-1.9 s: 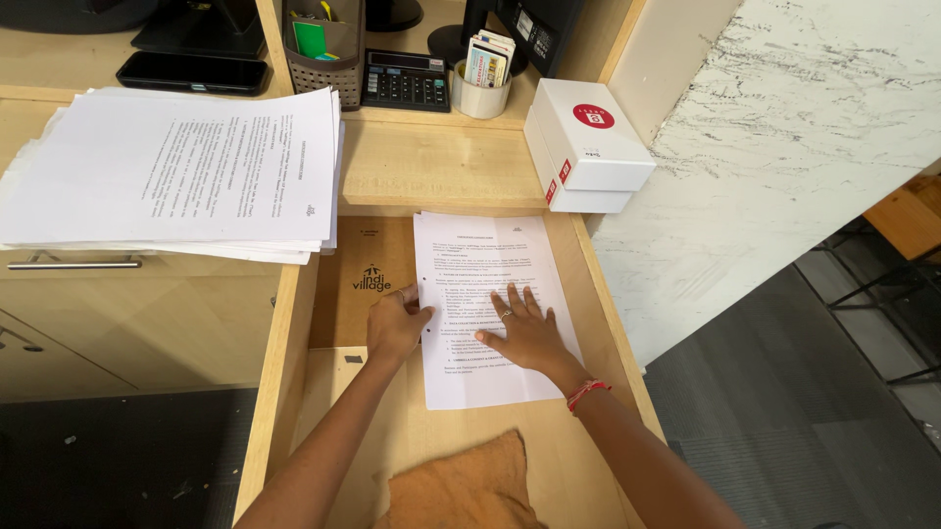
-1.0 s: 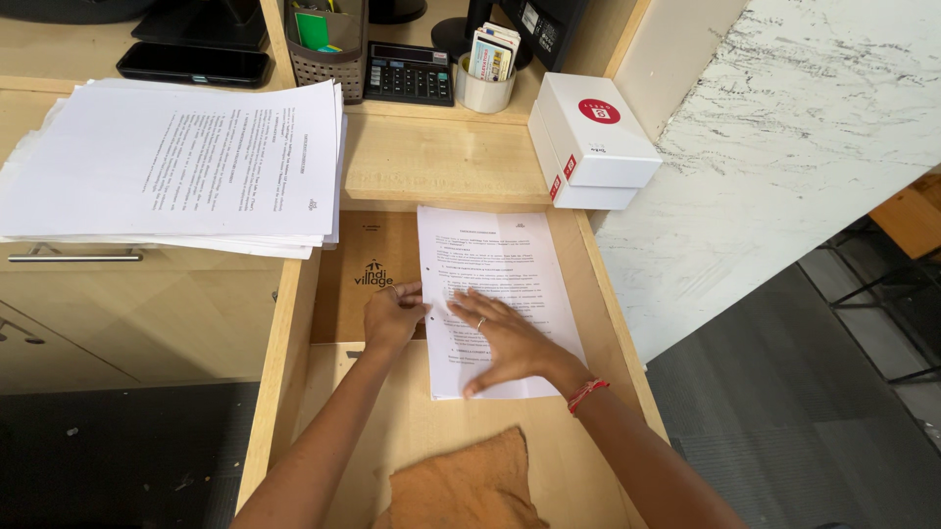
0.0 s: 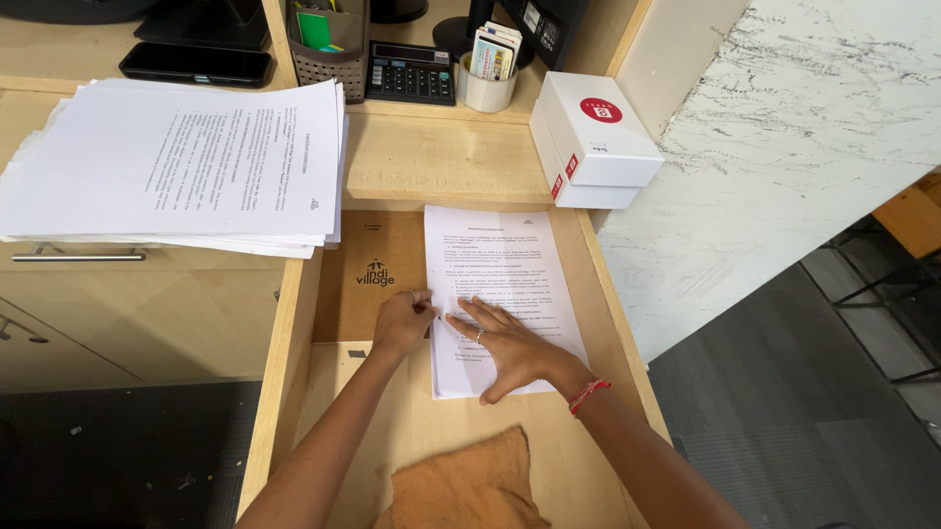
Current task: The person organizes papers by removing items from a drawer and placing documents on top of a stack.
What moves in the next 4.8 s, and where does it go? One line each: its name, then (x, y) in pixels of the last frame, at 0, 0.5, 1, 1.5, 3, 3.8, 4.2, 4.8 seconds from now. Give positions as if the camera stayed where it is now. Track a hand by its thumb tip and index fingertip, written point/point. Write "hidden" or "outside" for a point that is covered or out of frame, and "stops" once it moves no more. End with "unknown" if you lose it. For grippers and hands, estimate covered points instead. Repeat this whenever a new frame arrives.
left hand: (433, 311)/(427, 295) (430, 316)/(431, 318) (434, 330)/(429, 320) (439, 384)/(425, 370) (430, 410)/(415, 393) (426, 288)/(421, 298) (424, 288)/(420, 294) (422, 287)/(419, 290)
right hand: (490, 403)/(448, 315) (497, 405)/(452, 320) (461, 413)/(434, 323) (457, 410)/(438, 323) (462, 390)/(440, 321) (326, 216)/(341, 236) (324, 221)/(332, 232) (334, 198)/(345, 206)

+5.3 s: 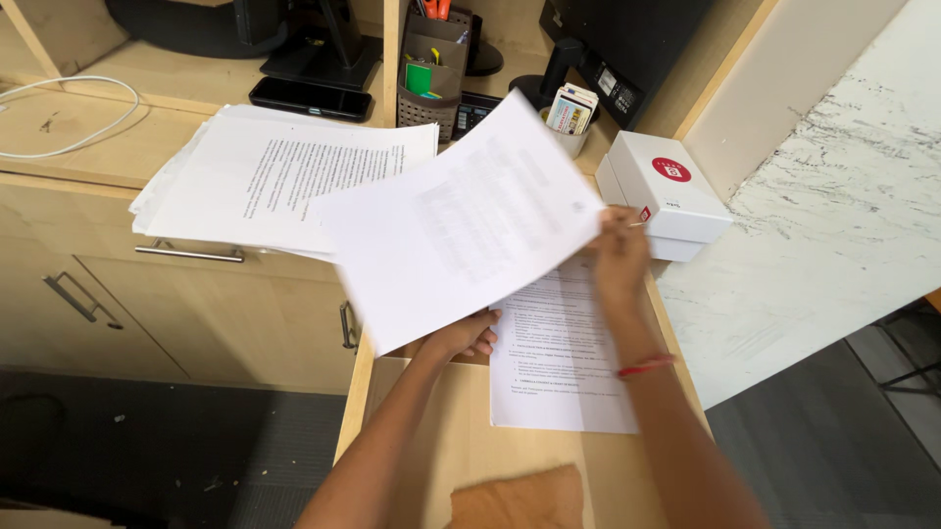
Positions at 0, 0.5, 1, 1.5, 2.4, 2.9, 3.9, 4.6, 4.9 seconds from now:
printed title page: (459, 223) (598, 216) (633, 304) (580, 330) (569, 302) (576, 322) (603, 320) (552, 346) (550, 340)
densely printed sheet: hidden hidden hidden hidden hidden (510, 314) (511, 354) (502, 367) (502, 367)
left hand: (500, 312)/(493, 325) (457, 275)/(477, 293) (510, 297)/(506, 311) (520, 306)/(527, 314) (497, 278)/(510, 293) (479, 284)/(475, 297) (446, 309)/(429, 299) (490, 273)/(504, 292) (496, 284)/(505, 295)
right hand: (605, 216)/(601, 219) (746, 191)/(751, 204) (786, 203)/(759, 229) (681, 231)/(662, 238) (638, 267)/(654, 256) (637, 298)/(641, 306) (637, 302)/(624, 298) (618, 308)/(621, 319) (619, 308)/(621, 316)

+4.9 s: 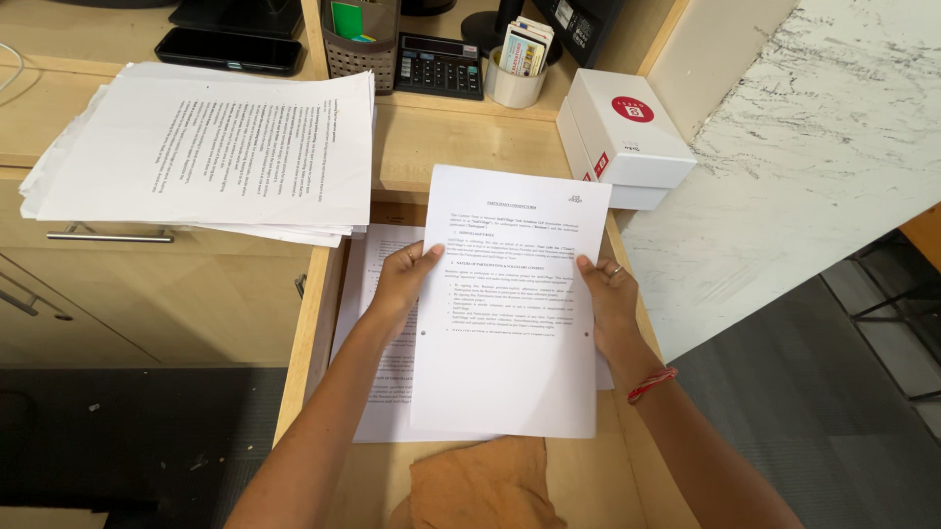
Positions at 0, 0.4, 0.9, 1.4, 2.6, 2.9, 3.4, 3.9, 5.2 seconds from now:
printed title page: (507, 298) (510, 332) (519, 294) (531, 295) (532, 305) stops
densely printed sheet: (388, 353) (388, 353) (388, 353) (388, 353) (415, 342) (394, 337) (391, 319) (403, 354) outside
left hand: (441, 245)/(455, 255) (442, 284)/(424, 302) (453, 300)/(444, 306) (452, 299)/(449, 282) (434, 288)/(431, 281) (400, 265)/(403, 262) (390, 260)/(361, 249) (386, 282)/(365, 271) (392, 354)/(408, 335)
right hand: (577, 259)/(579, 268) (563, 293)/(577, 265) (492, 378)/(479, 303) (485, 397)/(457, 327) (448, 437)/(431, 378) (395, 449)/(388, 407) (430, 383)/(401, 373) (468, 377)/(451, 382) (490, 396)/(474, 336)

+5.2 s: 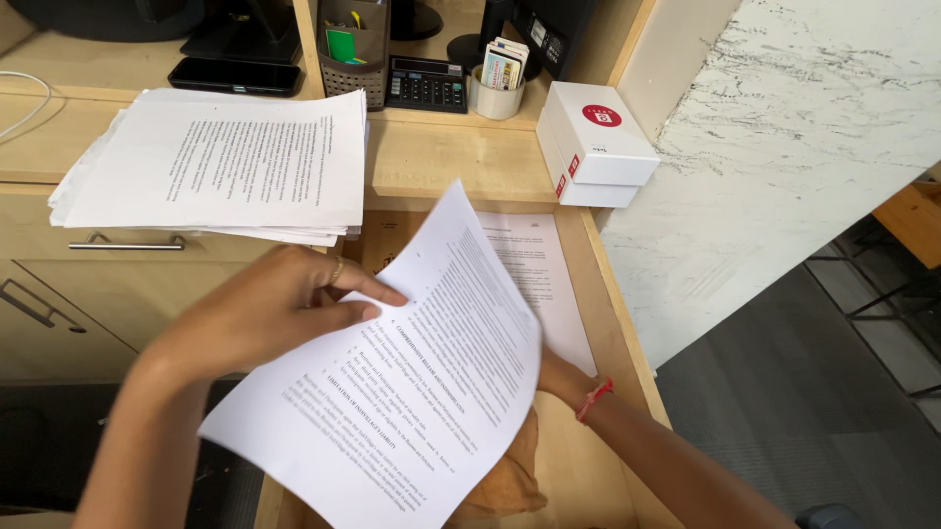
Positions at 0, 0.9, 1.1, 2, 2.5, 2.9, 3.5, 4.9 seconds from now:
densely printed sheet: (404, 375) (462, 319) (461, 327) (483, 316) (519, 304) (475, 317) (524, 220) (508, 294)
mostly blank sheet with a short paragraph: hidden (377, 269) (385, 265) (355, 391) (246, 174) (233, 180) stops
bunch of nearly blank sheets: hidden hidden hidden (359, 475) (279, 276) (286, 253) hidden hidden
left hand: (379, 321)/(393, 307) (388, 289)/(389, 308) (385, 289)/(394, 300) (364, 318)/(350, 288) (205, 222)/(189, 210) (229, 212)/(202, 236) (446, 235)/(432, 229) (451, 282)/(432, 264)
right hand: (476, 377)/(460, 323) (535, 284)/(538, 271) (529, 291)/(528, 282) (549, 275)/(545, 274) (552, 279)/(549, 276) (544, 275)/(543, 273) (607, 214)/(612, 202) (478, 396)/(451, 312)

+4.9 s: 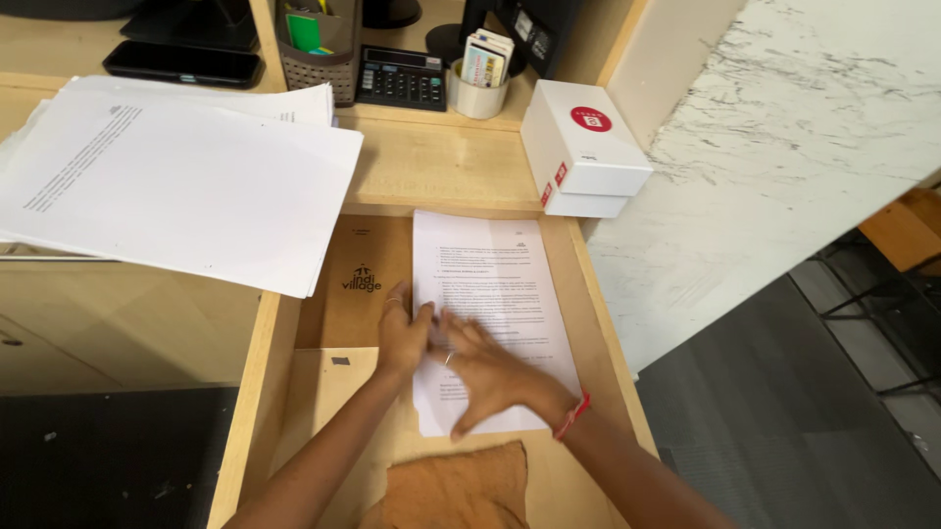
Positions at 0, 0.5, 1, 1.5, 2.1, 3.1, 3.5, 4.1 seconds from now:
left hand: (428, 305)/(407, 284) (430, 311)/(408, 293) (437, 306)/(412, 288) (433, 300)/(415, 282) (416, 228)/(394, 226) (464, 249)/(423, 216) (489, 254)/(457, 214) (405, 265)/(414, 278)
right hand: (457, 435)/(427, 341) (464, 413)/(430, 344) (468, 410)/(433, 340) (458, 415)/(430, 335) (433, 421)/(412, 373) (434, 415)/(422, 371) (434, 413)/(420, 375) (411, 291)/(415, 291)

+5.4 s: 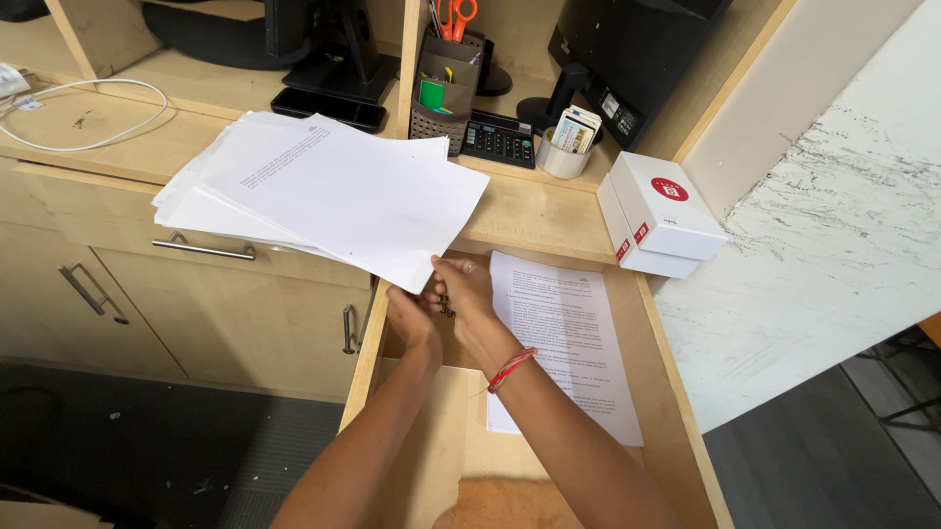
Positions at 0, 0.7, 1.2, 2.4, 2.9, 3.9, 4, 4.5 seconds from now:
mostly blank sheet with a short paragraph: (350, 195) (425, 214) (522, 305) (531, 365) (549, 349) (558, 346) stops
left hand: (393, 282)/(419, 283) (431, 282)/(474, 284) (487, 314)/(487, 309) (485, 336)/(463, 318) (488, 339)/(482, 326) (496, 356)/(488, 346) (497, 359)/(490, 349) (499, 346)/(489, 341)
right hand: (435, 259)/(440, 271) (534, 302)/(533, 309) (598, 349)/(611, 349) (587, 363)/(603, 340) (573, 358)/(592, 320) (567, 445)/(522, 361) stops

